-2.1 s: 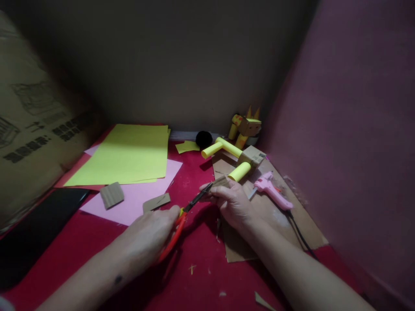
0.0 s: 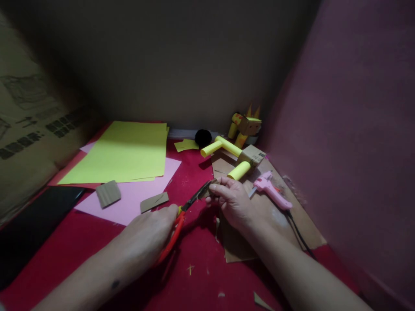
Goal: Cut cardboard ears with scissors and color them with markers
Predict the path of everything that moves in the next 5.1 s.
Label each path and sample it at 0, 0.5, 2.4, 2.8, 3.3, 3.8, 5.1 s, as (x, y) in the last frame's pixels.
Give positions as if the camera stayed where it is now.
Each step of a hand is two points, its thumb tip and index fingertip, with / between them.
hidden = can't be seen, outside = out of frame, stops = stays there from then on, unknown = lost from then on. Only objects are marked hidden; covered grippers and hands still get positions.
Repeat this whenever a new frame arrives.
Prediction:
scissors with red and yellow handles: (171, 199) (165, 189) hidden (218, 146) (217, 145) (179, 155) (176, 144)
triangular cardboard ear: (207, 190) (202, 188) (275, 149) (266, 149) (262, 139) (239, 142) (220, 150)
earless cardboard animal with yellow tube legs: (237, 155) (237, 155) (237, 155) (242, 157) (230, 152) (208, 149) (200, 148)
right hand: (209, 187)/(212, 188) (210, 184)/(211, 187) (264, 151)/(264, 150) (268, 143)/(264, 145) (261, 140)/(262, 140) (236, 145)/(237, 148) (221, 154)/(222, 147)

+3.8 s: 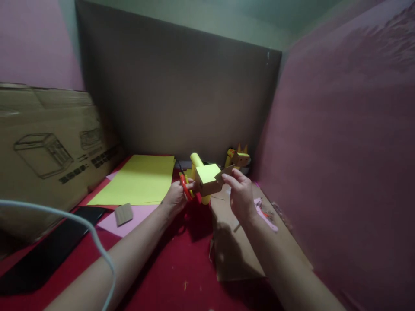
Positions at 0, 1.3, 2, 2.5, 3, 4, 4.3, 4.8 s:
scissors with red and yellow handles: (184, 182) (181, 175) (177, 196) (174, 214) (181, 244) stops
triangular cardboard ear: (225, 174) (214, 179) (217, 181) (226, 174) (219, 162) (197, 154) stops
right hand: (223, 176)/(224, 177) (215, 181)/(216, 177) (217, 183)/(219, 179) (227, 175)/(225, 170) (220, 161)/(223, 164) (206, 178)/(209, 156) stops

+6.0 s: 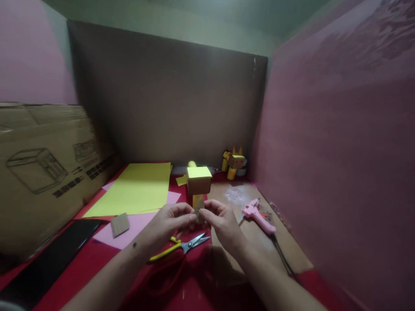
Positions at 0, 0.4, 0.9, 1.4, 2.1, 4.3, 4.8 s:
scissors with red and yellow handles: (178, 251) (178, 251) (178, 251) (180, 245) (183, 237) (172, 227) (168, 222)
triangular cardboard ear: (200, 210) (196, 221) (198, 222) (208, 217) (215, 208) (206, 214) (194, 234)
left hand: (199, 215)/(195, 222) (194, 220)/(191, 233) (192, 235)/(187, 241) unknown
right hand: (199, 210)/(198, 213) (197, 221)/(196, 223) (196, 225)/(200, 224) (206, 222)/(208, 219) (213, 210)/(215, 208) (204, 221)/(206, 218) (193, 239)/(191, 239)

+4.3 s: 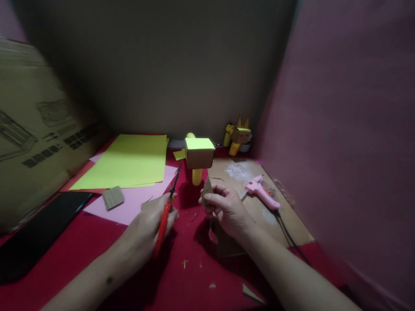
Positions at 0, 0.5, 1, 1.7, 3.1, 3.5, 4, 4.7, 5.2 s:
scissors with red and yellow handles: (169, 203) (161, 198) (171, 209) (182, 221) (178, 221) (179, 221) (178, 222) (159, 201) (146, 196)
triangular cardboard ear: (207, 190) (192, 211) (203, 199) (200, 202) (200, 202) (200, 203) (199, 205) (189, 208) (185, 209)
left hand: (177, 211)/(179, 204) (186, 208)/(181, 193) unknown
right hand: (204, 198)/(206, 194) (192, 216)/(190, 216) (202, 197)/(200, 201) (200, 198)/(198, 201) (202, 199)/(200, 204) (201, 200)/(195, 204) (200, 202)/(199, 208) (195, 209)/(189, 218) (193, 212)/(193, 215)

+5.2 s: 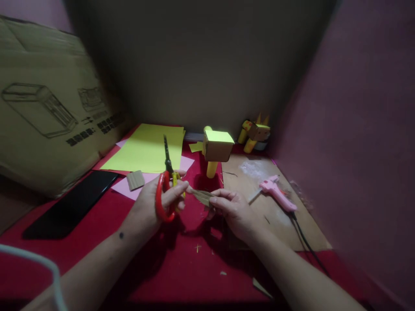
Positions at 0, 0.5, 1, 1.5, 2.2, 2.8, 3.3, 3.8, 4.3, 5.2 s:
scissors with red and yellow handles: (169, 180) (173, 182) (175, 183) (179, 187) (179, 191) (179, 244) stops
triangular cardboard ear: (202, 197) (200, 203) (203, 203) (202, 208) (220, 190) (221, 188) (216, 189) (219, 191) (208, 201) (203, 205)
rectangular cardboard strip: (171, 190) (171, 190) (171, 190) (171, 190) (171, 190) (171, 190) (164, 178) (197, 193) (198, 203) (202, 198)
left hand: (190, 182)/(187, 175) (196, 189)/(190, 184) (198, 194)/(193, 180) (201, 197)/(194, 182) (192, 200)/(188, 198) (164, 190)/(165, 190) (163, 181)/(162, 186) (189, 191)/(195, 190) (188, 197)/(197, 187) (205, 198)/(201, 204)
right hand: (209, 200)/(209, 203) (206, 209)/(203, 210) (204, 211)/(201, 213) (208, 199)/(197, 206) (219, 194)/(219, 195) (220, 189)/(222, 192) (216, 192)/(219, 194) (221, 190)/(218, 191) (208, 204)/(209, 205) (203, 206)/(212, 206)

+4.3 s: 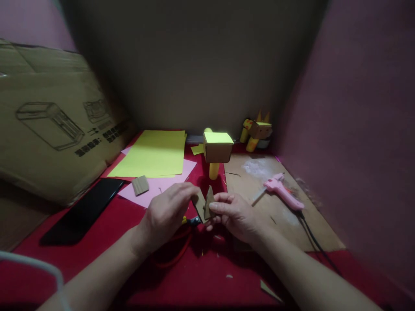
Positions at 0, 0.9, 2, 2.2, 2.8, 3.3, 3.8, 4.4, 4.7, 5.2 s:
triangular cardboard ear: (209, 203) (205, 207) (205, 206) (205, 206) (205, 206) (205, 205) (203, 213) stops
left hand: (189, 200)/(198, 190) (207, 200)/(203, 206) (208, 206)/(207, 205) (209, 206)/(210, 203) (210, 208)/(210, 204) (211, 209)/(210, 205) (210, 205)/(203, 211) (204, 202)/(198, 211) (209, 205)/(202, 213) (209, 206)/(203, 212)
right hand: (209, 206)/(211, 207) (204, 208)/(214, 207) (209, 203)/(211, 202) (207, 205)/(212, 203) (206, 207)/(212, 205) (203, 213)/(212, 206) (202, 220)/(211, 209) (204, 213)/(208, 209) (202, 217)/(210, 209) (202, 217)/(211, 209)

